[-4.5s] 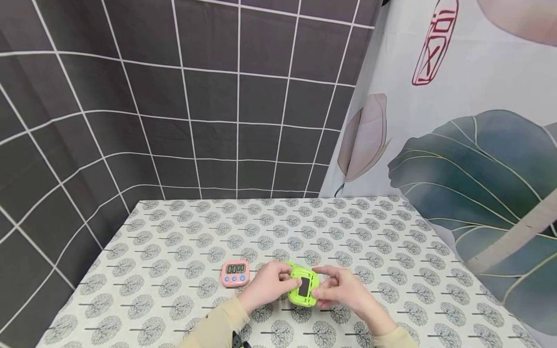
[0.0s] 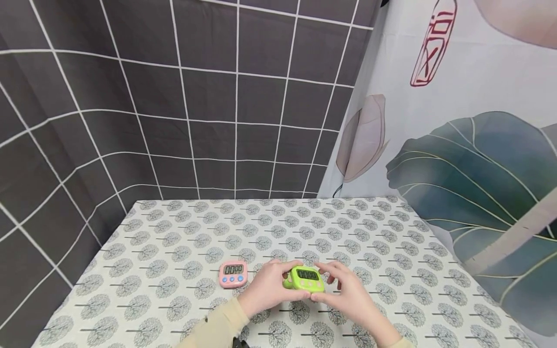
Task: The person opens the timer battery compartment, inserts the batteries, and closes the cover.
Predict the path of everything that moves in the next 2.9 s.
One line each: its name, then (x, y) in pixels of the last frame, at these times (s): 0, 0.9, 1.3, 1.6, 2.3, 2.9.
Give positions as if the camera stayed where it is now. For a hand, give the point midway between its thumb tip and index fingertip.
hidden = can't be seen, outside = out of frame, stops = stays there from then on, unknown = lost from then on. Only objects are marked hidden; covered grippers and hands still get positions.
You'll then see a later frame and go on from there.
green digital timer: (307, 279) (313, 279) (316, 278) (318, 277) stops
right hand: (316, 282) (324, 284) (326, 281) (328, 279) stops

